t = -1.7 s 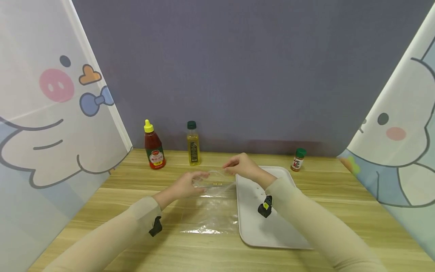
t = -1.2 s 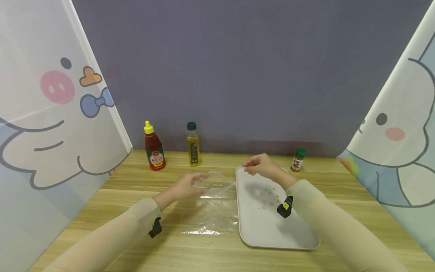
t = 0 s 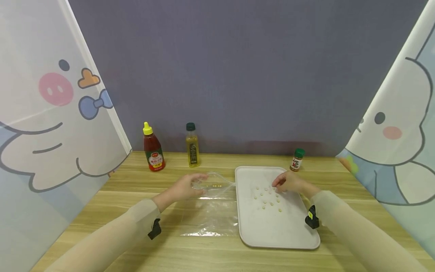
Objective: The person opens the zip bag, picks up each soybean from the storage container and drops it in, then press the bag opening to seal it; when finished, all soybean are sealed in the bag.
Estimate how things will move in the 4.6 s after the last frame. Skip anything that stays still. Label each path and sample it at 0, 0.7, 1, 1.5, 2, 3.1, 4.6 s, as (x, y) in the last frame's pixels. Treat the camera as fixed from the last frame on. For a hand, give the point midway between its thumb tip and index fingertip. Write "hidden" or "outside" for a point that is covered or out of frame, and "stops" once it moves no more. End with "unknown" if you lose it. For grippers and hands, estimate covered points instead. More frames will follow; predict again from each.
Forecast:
soybean: (275, 188) (275, 187) (272, 183) (254, 172) (228, 172) hidden hidden
right hand: (277, 192) (276, 188) (273, 183) (255, 173) (228, 173) (239, 172) (258, 191)

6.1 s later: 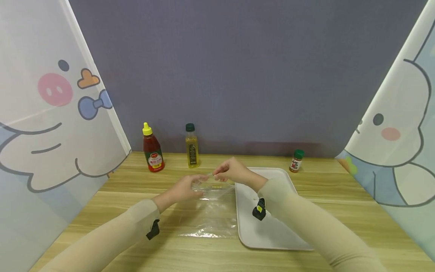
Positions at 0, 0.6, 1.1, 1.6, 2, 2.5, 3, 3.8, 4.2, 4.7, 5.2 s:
soybean: (264, 190) (264, 190) (264, 190) (264, 190) (264, 190) (265, 190) (264, 185) (246, 169) (225, 174) (216, 180) hidden
right hand: (213, 179) (215, 179) (232, 172) (255, 176) (267, 188) (266, 194) (266, 188) (245, 171) (224, 176) (216, 183) (228, 177)

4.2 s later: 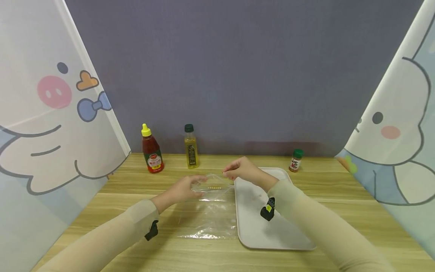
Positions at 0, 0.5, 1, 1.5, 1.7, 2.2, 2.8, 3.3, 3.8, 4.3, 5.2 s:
soybean: (224, 174) (215, 180) hidden hidden hidden hidden hidden hidden hidden hidden hidden
soybean: (268, 193) (268, 193) (268, 193) (268, 193) (268, 193) (268, 193) (269, 193) (264, 183) (249, 175) (227, 174) hidden
right hand: (223, 176) (215, 183) (227, 177) (248, 179) (257, 183) (271, 194) (271, 197) (266, 186) (250, 177) (226, 177) (228, 176)

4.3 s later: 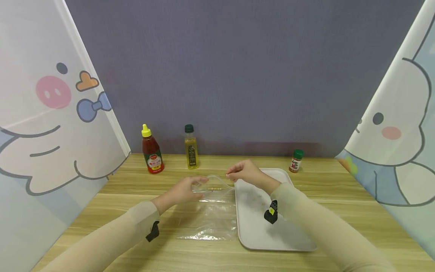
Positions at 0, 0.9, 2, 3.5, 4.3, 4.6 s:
soybean: (276, 198) (276, 198) (276, 198) (271, 181) (238, 169) (223, 171)
right hand: (226, 178) (228, 177) (275, 193) (273, 184) (238, 170) (223, 173)

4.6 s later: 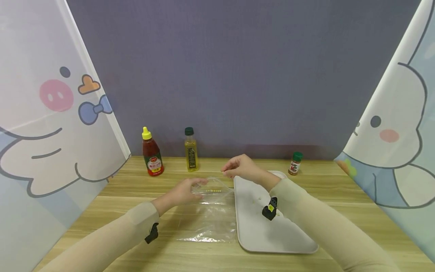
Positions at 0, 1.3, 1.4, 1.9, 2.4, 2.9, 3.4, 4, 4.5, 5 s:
soybean: (278, 214) (278, 214) (278, 214) (278, 214) (278, 214) (278, 214) (277, 214) (273, 199) (253, 185) (222, 180)
right hand: (222, 175) (234, 178) (239, 177) (264, 181) (278, 198) (282, 219) (279, 220) (275, 204) (254, 189) (220, 183)

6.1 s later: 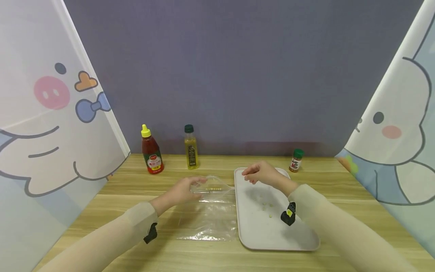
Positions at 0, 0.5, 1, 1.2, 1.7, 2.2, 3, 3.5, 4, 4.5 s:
soybean: (260, 196) (260, 196) (260, 196) (259, 196) (253, 181) (232, 179) (217, 181) hidden hidden hidden
right hand: (245, 179) (262, 192) (261, 199) (261, 199) (254, 184) (232, 181) (217, 186) (238, 180) (253, 192) (256, 202)

